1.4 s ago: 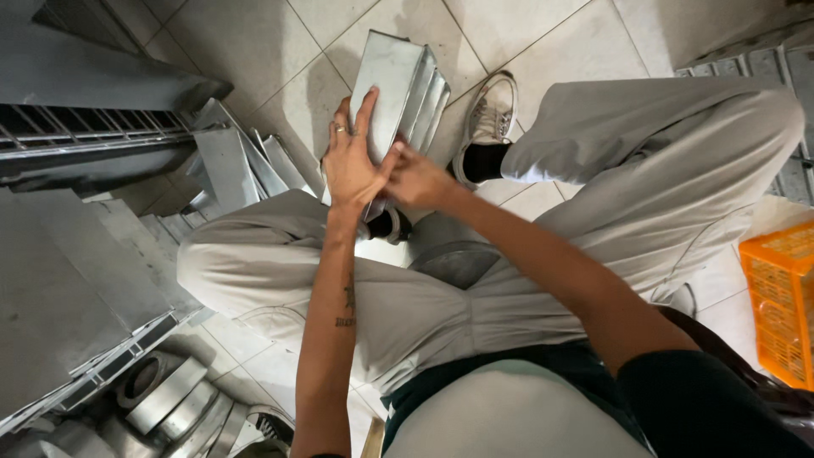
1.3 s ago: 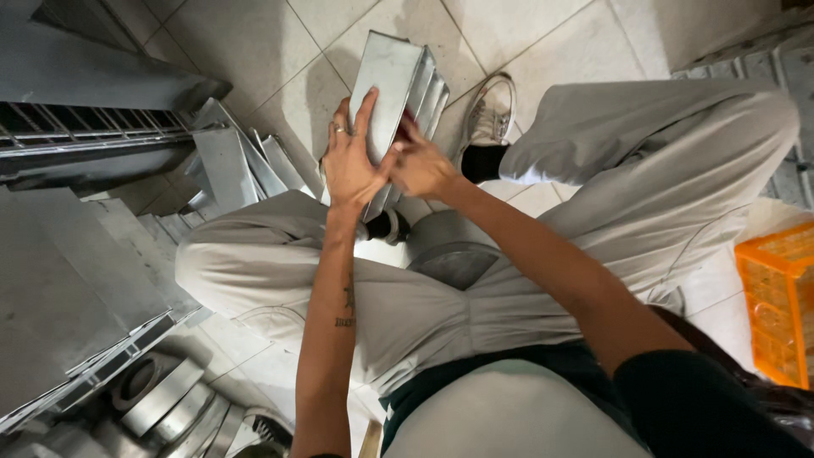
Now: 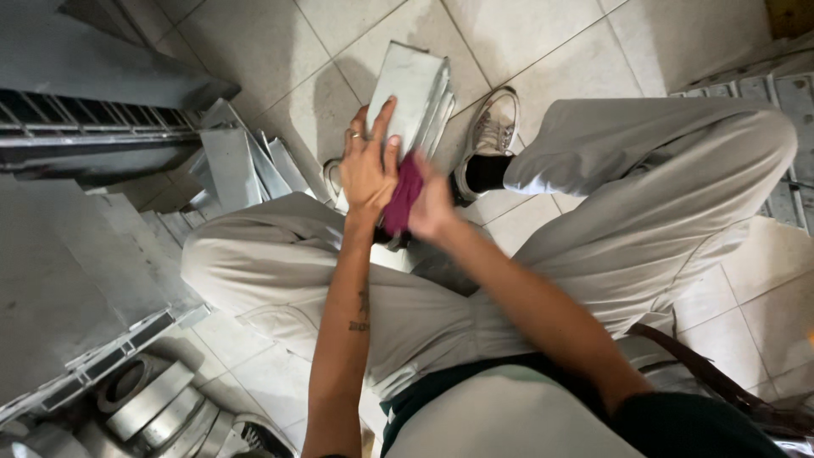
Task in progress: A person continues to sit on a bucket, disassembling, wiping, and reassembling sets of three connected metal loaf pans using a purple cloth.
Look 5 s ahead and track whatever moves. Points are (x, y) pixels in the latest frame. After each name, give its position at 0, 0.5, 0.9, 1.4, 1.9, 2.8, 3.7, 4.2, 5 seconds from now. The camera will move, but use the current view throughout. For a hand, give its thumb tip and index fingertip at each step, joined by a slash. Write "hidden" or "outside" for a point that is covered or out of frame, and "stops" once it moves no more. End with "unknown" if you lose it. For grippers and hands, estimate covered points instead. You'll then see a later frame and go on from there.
purple cloth: (403, 193) (421, 161) (414, 179) (448, 103) (446, 94) (395, 208) (436, 138) (472, 130) (419, 102)
three connected metal loaf pans: (404, 121) (408, 126) (411, 120) (407, 130) (409, 127) (410, 129) (417, 134) (420, 141) (417, 160)
left hand: (396, 145)/(394, 107) (408, 155)/(411, 115) (402, 151)/(405, 113) (402, 155)/(402, 116) (409, 159)/(403, 117) (400, 147)/(398, 110) (407, 153)/(407, 115) (403, 155)/(398, 119) (360, 157)/(372, 122)
right hand: (415, 139)/(394, 159) (433, 126)/(421, 141) (427, 144)/(414, 159) (461, 94)/(452, 97) (448, 85)/(433, 84) (388, 230)/(395, 213) (415, 174)/(411, 162) (472, 161)/(465, 139) (426, 149)/(404, 120)

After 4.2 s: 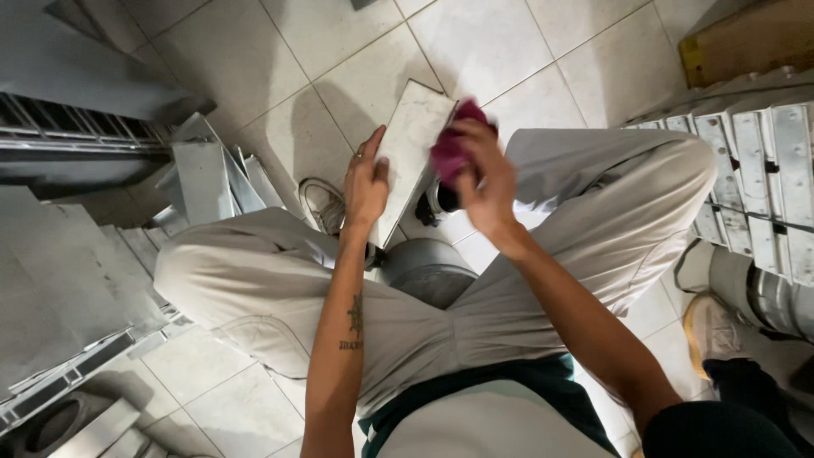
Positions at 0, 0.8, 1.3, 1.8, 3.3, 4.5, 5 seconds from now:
purple cloth: (455, 144) (407, 118) (418, 88) (420, 97) (402, 135) (417, 203) (389, 167)
three connected metal loaf pans: (404, 155) (398, 172) (407, 150) (394, 128) (388, 147) (382, 142) (384, 156)
left hand: (388, 168)/(384, 134) (350, 165)/(360, 135) (416, 206)/(401, 134) (350, 161)/(386, 106) (321, 210)/(332, 207) (327, 208)/(337, 201) (354, 218)/(368, 227)
right hand: (456, 172)/(450, 152) (411, 161)/(392, 133) (435, 115)/(424, 78) (422, 114)/(421, 99) (411, 149)/(397, 158) (412, 243)/(415, 198) (402, 200)/(383, 167)

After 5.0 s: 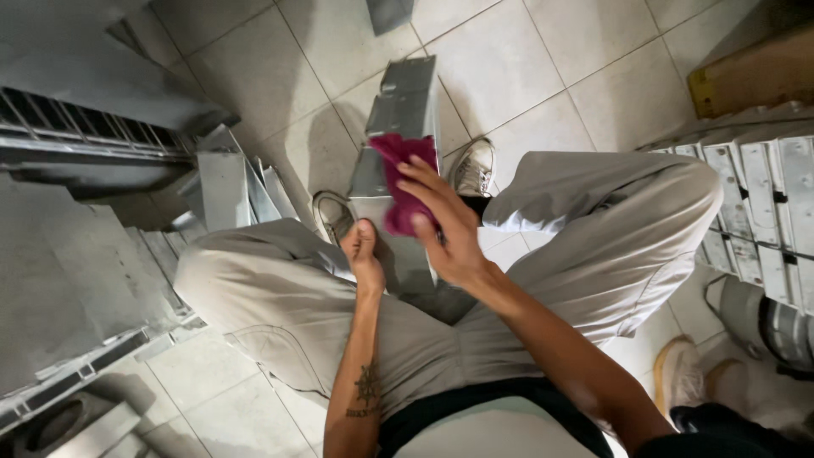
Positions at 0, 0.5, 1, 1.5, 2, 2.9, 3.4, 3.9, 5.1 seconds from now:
purple cloth: (407, 181) (413, 177) (450, 212) (455, 141) (448, 102) (417, 183) (402, 175) (341, 143) hidden
three connected metal loaf pans: (399, 172) (404, 179) (387, 159) (386, 127) (368, 116) (360, 115) stops
left hand: (367, 231)/(380, 240) (376, 226)/(386, 246) (391, 156)/(375, 151) (420, 160)/(409, 125) (340, 145)/(338, 133) (335, 181)/(331, 168) (336, 183)/(333, 171) (283, 166)/(294, 157) unknown
right hand: (418, 212)/(401, 181) (439, 213)/(414, 188) (425, 249)/(453, 184) (435, 164)/(456, 134) (438, 117)/(437, 96) (407, 182)/(412, 176) (393, 163)/(400, 164) (318, 123)/(331, 134) unknown

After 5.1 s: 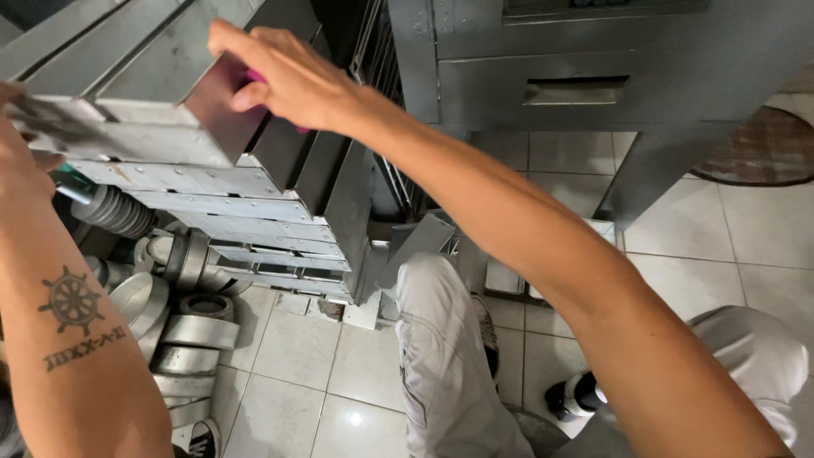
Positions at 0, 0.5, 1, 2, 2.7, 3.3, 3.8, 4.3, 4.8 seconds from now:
purple cloth: (258, 81) (341, 149) (687, 276) (614, 263) (576, 234) (567, 242) (578, 238) (581, 235) (599, 235)
three connected metal loaf pans: (140, 76) (283, 105) (464, 144) (622, 251) (610, 237) (611, 240) (612, 240) (610, 243) (606, 245)
right hand: (235, 104)/(223, 73) (330, 163)/(323, 143) (637, 258)/(644, 254) (588, 272)/(588, 254) (548, 275)/(551, 247) (562, 275)/(566, 261) (570, 270)/(573, 254) (567, 263)/(573, 244) (585, 264)/(592, 245)

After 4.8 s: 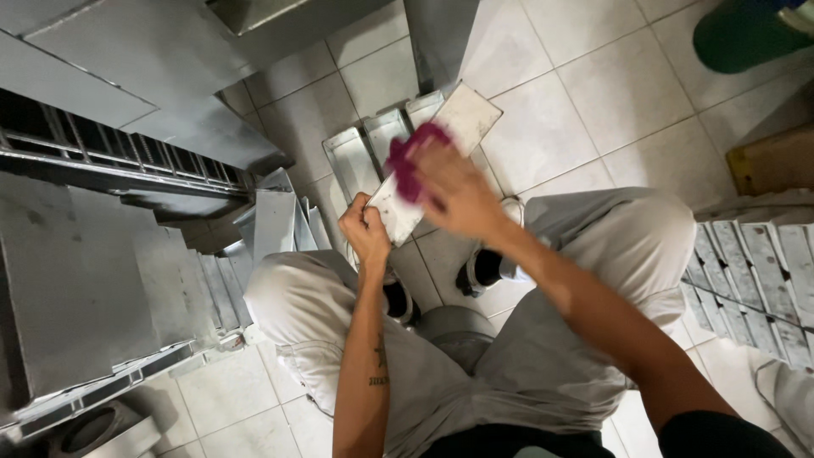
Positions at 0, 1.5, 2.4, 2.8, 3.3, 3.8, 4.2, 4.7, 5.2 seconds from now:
purple cloth: (417, 160) (410, 153) (445, 221) (438, 188) (419, 240) (426, 247) (412, 186) (413, 177) (417, 232)
three connected metal loaf pans: (432, 159) (434, 157) (400, 174) (394, 221) (383, 235) (381, 238) (381, 240) (383, 238) (388, 231)
left hand: (370, 218)/(379, 219) (374, 216)/(380, 219) (381, 190)/(363, 189) (379, 240)/(372, 231) (361, 257)/(370, 272) (362, 258)/(371, 274) (362, 260)/(374, 275) (367, 254)/(379, 264) (373, 252)/(384, 259)
right hand: (419, 200)/(415, 176) (424, 191)/(417, 172) (442, 241)/(434, 230) (436, 223)/(430, 209) (426, 242)/(419, 241) (433, 224)/(414, 235) (422, 163)/(406, 174) (419, 168)/(411, 173) (408, 252)/(409, 251)

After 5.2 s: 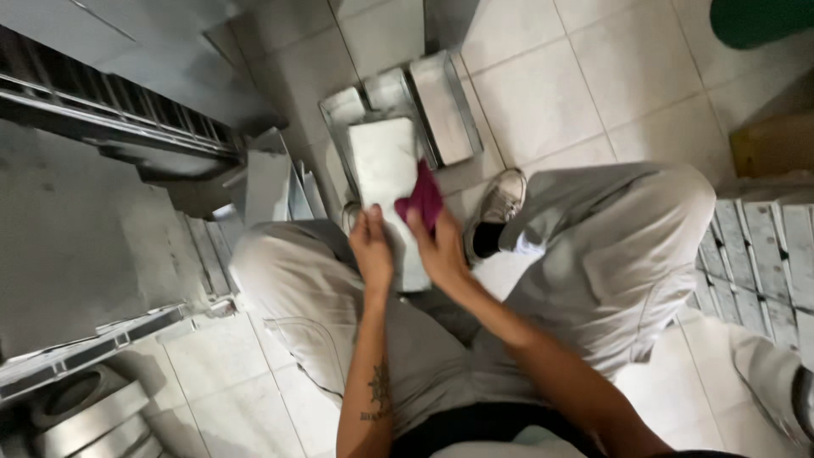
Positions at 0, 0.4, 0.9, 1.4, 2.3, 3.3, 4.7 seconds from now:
purple cloth: (422, 198) (427, 206) (432, 184) (427, 161) (494, 138) (418, 193) (419, 166)
three connected metal loaf pans: (390, 197) (392, 200) (398, 185) (398, 146) (420, 167) (395, 194) (374, 169)
left hand: (374, 219)/(384, 227) (376, 217)/(386, 218) (384, 197)/(394, 207) (390, 139)/(393, 135) (402, 163)/(404, 187) (384, 153)/(408, 148) (362, 159)/(377, 156)
right hand: (413, 219)/(413, 218) (418, 229)/(417, 227) (422, 211)/(420, 209) (418, 183)/(424, 202) (477, 185)/(477, 205) (421, 241)/(414, 223) (412, 212)/(402, 202)

